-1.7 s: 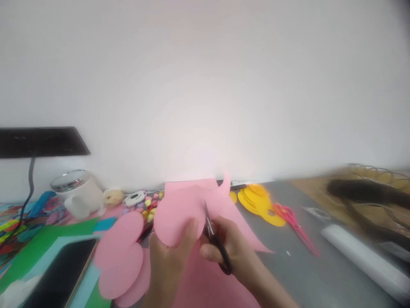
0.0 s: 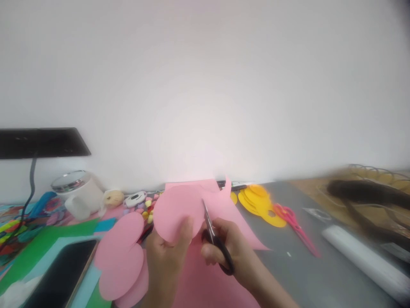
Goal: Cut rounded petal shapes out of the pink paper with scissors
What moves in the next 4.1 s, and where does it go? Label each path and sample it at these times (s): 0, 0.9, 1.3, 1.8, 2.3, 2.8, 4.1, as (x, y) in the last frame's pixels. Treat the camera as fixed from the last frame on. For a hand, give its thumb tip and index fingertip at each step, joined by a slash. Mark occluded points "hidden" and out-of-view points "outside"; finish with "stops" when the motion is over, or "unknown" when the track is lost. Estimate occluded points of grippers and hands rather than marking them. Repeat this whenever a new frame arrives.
left hand: (191, 215)/(185, 219) (198, 219)/(189, 226) (200, 219)/(193, 228) (197, 217)/(191, 234) (195, 215)/(191, 221) (194, 217)/(186, 215) (195, 221)/(183, 220)
right hand: (194, 254)/(206, 245) (194, 253)/(216, 252) (192, 253)/(216, 254) (195, 253)/(218, 253) (198, 247)/(211, 240) (195, 252)/(209, 244) (194, 251)/(197, 222)

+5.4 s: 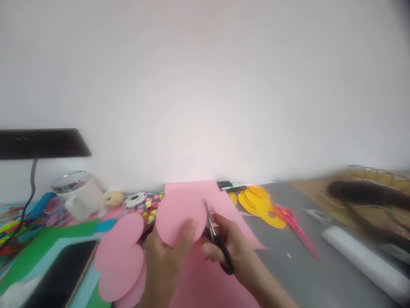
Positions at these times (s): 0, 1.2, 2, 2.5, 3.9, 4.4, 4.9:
left hand: (192, 216)/(184, 218) (192, 217)/(182, 209) (189, 215)/(180, 208) (189, 218)/(174, 242) (188, 219)/(176, 236) (184, 212)/(177, 210) (184, 213)/(176, 206)
right hand: (194, 251)/(206, 236) (193, 256)/(211, 237) (193, 251)/(205, 237) (194, 250)/(205, 238) (195, 248)/(205, 238) (195, 248)/(203, 239) (200, 241)/(205, 236)

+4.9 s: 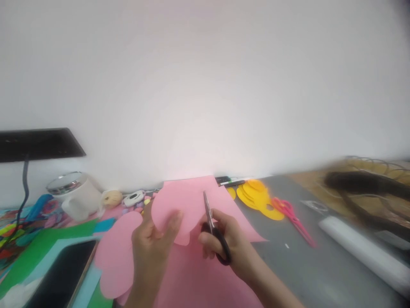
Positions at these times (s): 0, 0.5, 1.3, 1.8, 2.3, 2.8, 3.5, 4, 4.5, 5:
left hand: (181, 210)/(173, 203) (181, 212)/(177, 220) (184, 216)/(175, 242) (184, 216)/(175, 241) (184, 216)/(175, 242) (184, 216)/(175, 242) (183, 217)/(173, 244) (180, 214)/(169, 242) (179, 215)/(166, 242) (179, 215)/(166, 241)
right hand: (197, 237)/(202, 231) (196, 234)/(202, 227) (198, 240)/(209, 237) (196, 244)/(211, 237) (197, 239)/(210, 237) (196, 245)/(212, 237) (197, 243)/(211, 238) (194, 239)/(205, 239) (199, 243)/(203, 242) (197, 243)/(208, 240)

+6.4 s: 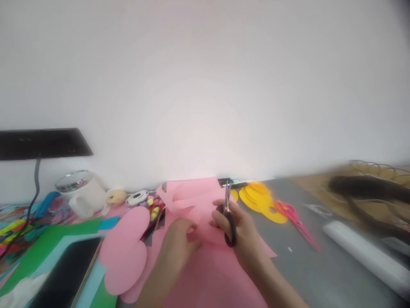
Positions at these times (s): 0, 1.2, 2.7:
black-handled scissors: (227, 215) (211, 240) (214, 229)
large pink paper sheet with cut edges: (202, 214) (161, 184) (167, 204)
left hand: (201, 238)/(198, 229) (164, 199)/(160, 190) (179, 212)/(177, 224)
right hand: (210, 211)/(213, 207) (199, 251)/(193, 243) (199, 241)/(198, 227)

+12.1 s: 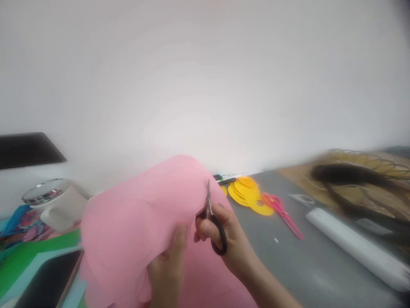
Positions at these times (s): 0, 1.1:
left hand: (181, 224)/(177, 227) (158, 224)/(158, 217)
right hand: (198, 225)/(205, 231) (198, 226)/(195, 224)

